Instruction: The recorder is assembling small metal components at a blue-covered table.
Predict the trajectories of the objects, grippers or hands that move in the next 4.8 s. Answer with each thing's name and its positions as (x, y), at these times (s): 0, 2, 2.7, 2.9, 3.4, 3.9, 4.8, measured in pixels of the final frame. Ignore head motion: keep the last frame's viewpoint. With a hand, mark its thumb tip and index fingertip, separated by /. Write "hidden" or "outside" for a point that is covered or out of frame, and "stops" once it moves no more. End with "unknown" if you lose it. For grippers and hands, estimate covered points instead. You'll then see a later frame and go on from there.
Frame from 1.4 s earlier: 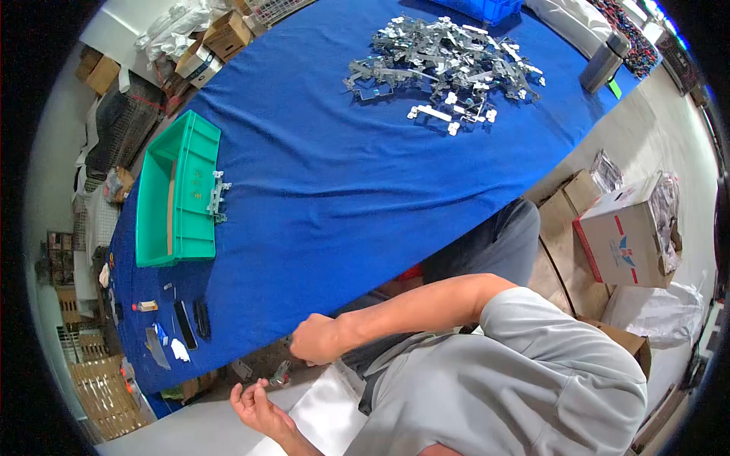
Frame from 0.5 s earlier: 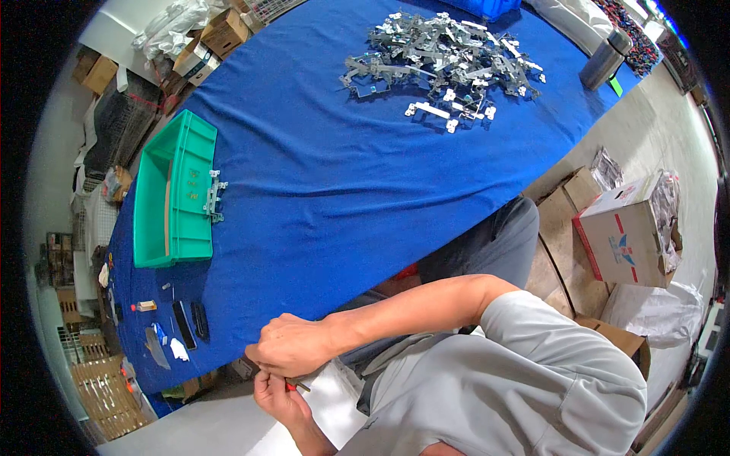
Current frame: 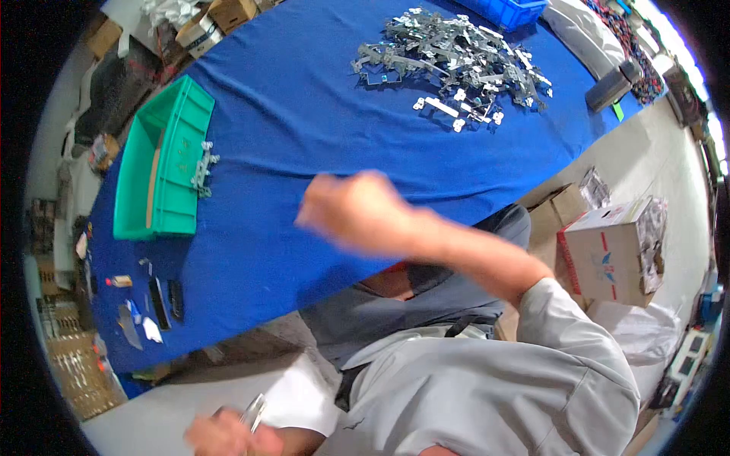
silver metal bracket: (440, 107) (329, 126) (340, 124) (328, 128) (336, 125) (342, 124) (343, 120)
bunch of keys with red tag: (253, 412) hidden hidden hidden hidden (275, 392) hidden
left hand: (231, 454)/(243, 452) outside outside outside outside (249, 379)/(254, 374) (250, 358)/(250, 354)
right hand: (308, 220)/(323, 212) (341, 129)/(353, 124) (351, 126)/(363, 121) (344, 129)/(357, 124) (351, 126)/(361, 121) (359, 124)/(370, 120) (364, 117)/(368, 112)

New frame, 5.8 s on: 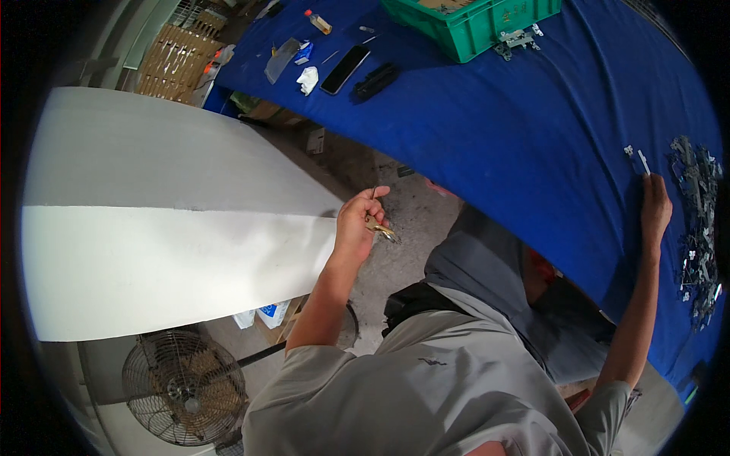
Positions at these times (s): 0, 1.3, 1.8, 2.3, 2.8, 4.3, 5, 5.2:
silver metal bracket: (643, 162) (628, 160) (632, 163) (633, 159) (631, 125) (640, 149) (621, 150) (621, 156)
bunch of keys with red tag: (381, 228) (295, 61) (332, 43) stops
thin metal pin: hidden hidden hidden hidden (655, 175) (645, 160) stops
left hand: (373, 201)/(384, 189) (296, 53)/(297, 46) (300, 46)/(298, 38) (625, 157)/(647, 141) (629, 131)/(633, 113) (643, 150)/(643, 146) (631, 136)/(632, 134) (630, 139)/(631, 138)
right hand: (648, 177)/(650, 175) (633, 176)/(639, 185) (632, 174)/(638, 184) (630, 166)/(635, 168) (657, 172)/(654, 155) (650, 163)/(643, 166) (655, 160)/(644, 171) (654, 161)/(643, 172)

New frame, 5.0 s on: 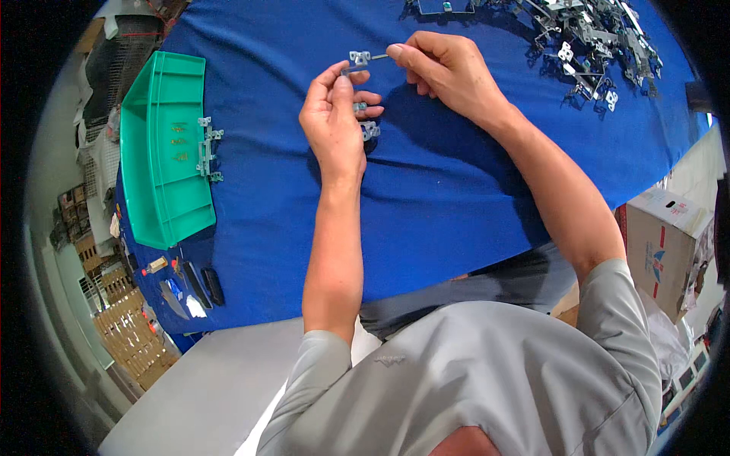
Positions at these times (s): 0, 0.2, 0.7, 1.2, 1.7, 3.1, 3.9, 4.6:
silver metal bracket: (359, 100) (366, 106) (370, 95) (372, 83) (379, 92) (381, 84) (390, 95) (363, 84)
thin metal pin: (380, 56) (383, 64) (387, 68) (381, 69) (376, 71) (385, 72) (379, 69) (386, 78)
left hand: (346, 77)/(350, 65) (349, 81)/(355, 70) (357, 84)/(363, 72) (358, 85)/(362, 68) (366, 93)/(365, 78) (367, 89)/(365, 72) (371, 98)/(374, 83) (349, 85)/(353, 73)
right hand: (393, 53)/(406, 72) (393, 56)/(406, 76) (393, 63)/(402, 71) (396, 77)/(396, 70) (391, 78)/(386, 83) (402, 80)/(399, 74) (386, 75)/(383, 72) (394, 84)/(397, 86)

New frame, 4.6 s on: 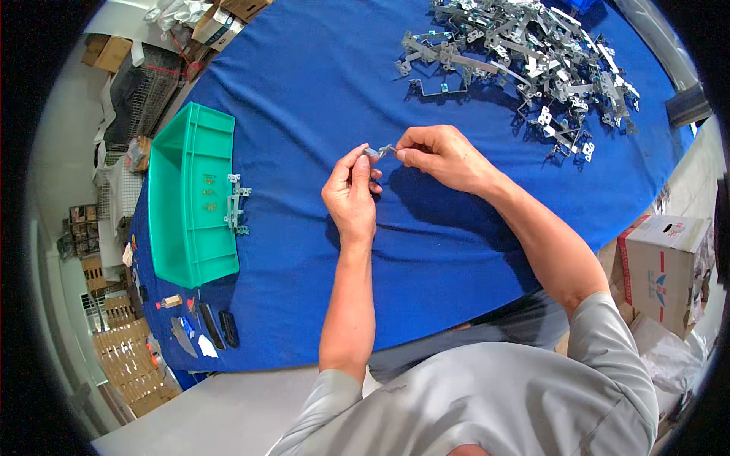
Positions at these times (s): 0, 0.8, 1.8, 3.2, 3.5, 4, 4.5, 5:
silver metal bracket: (374, 155) (401, 160) (394, 155) (394, 155) (404, 160) (376, 153) (390, 154) (405, 159)
left hand: (362, 156)/(366, 144) (388, 162)/(390, 150) (379, 159)/(378, 146) (379, 159)/(378, 146) (388, 163)/(388, 150) (365, 156)/(369, 146) (373, 157)/(375, 146) (391, 163)/(391, 151)

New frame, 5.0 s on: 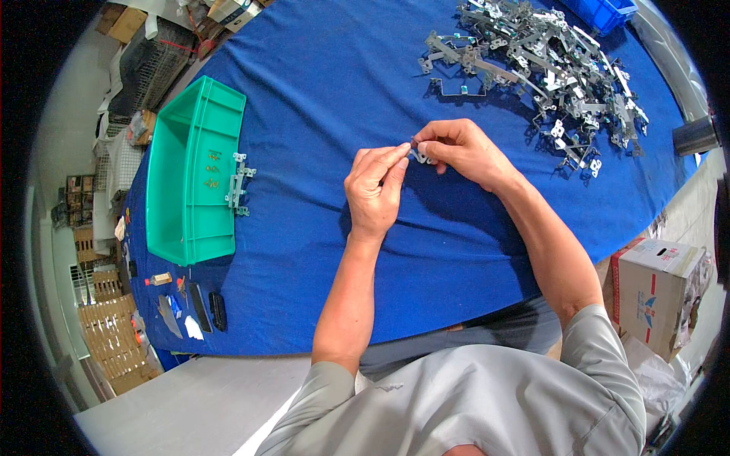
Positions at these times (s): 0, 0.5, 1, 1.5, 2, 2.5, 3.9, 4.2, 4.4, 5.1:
silver metal bracket: (419, 155) (393, 145) (400, 146) (405, 148) (390, 144) (398, 145) (405, 143) (406, 142) (411, 143) (417, 145)
left hand: (404, 158)/(406, 146) (381, 148)/(384, 139) (386, 150)/(386, 137) (392, 152)/(392, 140) (380, 149)/(381, 138) (381, 150)/(382, 142) (386, 145)/(387, 134) (389, 145)/(389, 136) (394, 145)/(394, 136) (397, 148)/(397, 137)
right hand: (420, 144)/(414, 148) (415, 148)/(412, 155) (419, 152)/(418, 151) (417, 153)/(414, 146) (420, 140)/(417, 143) (417, 152)/(415, 155) (422, 147)/(420, 154) (422, 148)/(422, 152) (426, 146)/(426, 150) (430, 132)/(426, 133)

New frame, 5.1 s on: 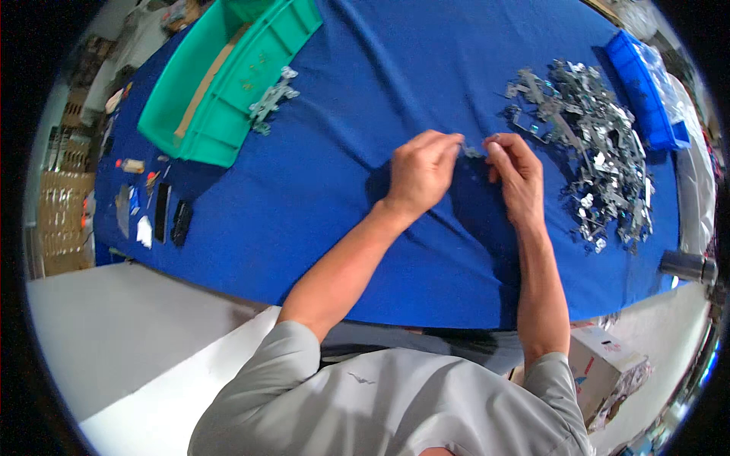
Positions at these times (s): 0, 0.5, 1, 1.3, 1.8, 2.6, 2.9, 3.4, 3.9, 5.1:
silver metal bracket: (470, 150) (460, 144) (466, 148) (466, 150) (459, 140) (465, 151) (474, 155) (467, 135) (448, 147) (470, 154)
thin metal pin: (471, 152) (468, 151) (473, 153) (472, 150) (472, 148) (471, 151) (467, 153) (460, 157) (453, 161) (475, 144)
left hand: (451, 143)/(455, 134) (443, 137)/(448, 128) (449, 142)/(454, 134) (454, 146)/(459, 138) (441, 134)/(446, 126) (453, 146)/(459, 138) (459, 151)/(464, 145) (451, 133)/(457, 119) (447, 130)/(448, 111) (458, 151)/(464, 133)
right hand: (486, 146)/(480, 145) (470, 157)/(465, 160) (473, 155)/(471, 154) (473, 157)/(472, 153) (474, 154)/(464, 158) (472, 156)/(473, 153) (486, 146)/(485, 144) (491, 144)/(490, 144) (458, 166)/(460, 166) (479, 148)/(473, 148)

